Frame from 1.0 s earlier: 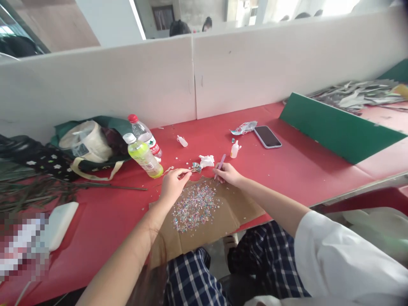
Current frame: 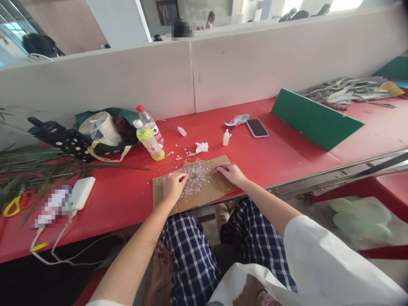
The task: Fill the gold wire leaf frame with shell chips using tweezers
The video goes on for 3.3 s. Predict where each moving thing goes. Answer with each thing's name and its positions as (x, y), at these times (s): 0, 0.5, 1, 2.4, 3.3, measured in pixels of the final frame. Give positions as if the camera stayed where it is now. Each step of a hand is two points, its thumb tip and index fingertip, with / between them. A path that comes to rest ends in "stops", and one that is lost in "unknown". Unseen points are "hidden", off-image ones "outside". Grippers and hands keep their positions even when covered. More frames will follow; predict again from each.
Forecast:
gold wire leaf frame: (193, 173) (190, 171) (185, 168) (173, 176) (173, 176)
left hand: (188, 176)/(185, 175) (187, 177)/(185, 177) (182, 174)/(180, 174) (204, 178)/(206, 171) (201, 168)/(198, 166)

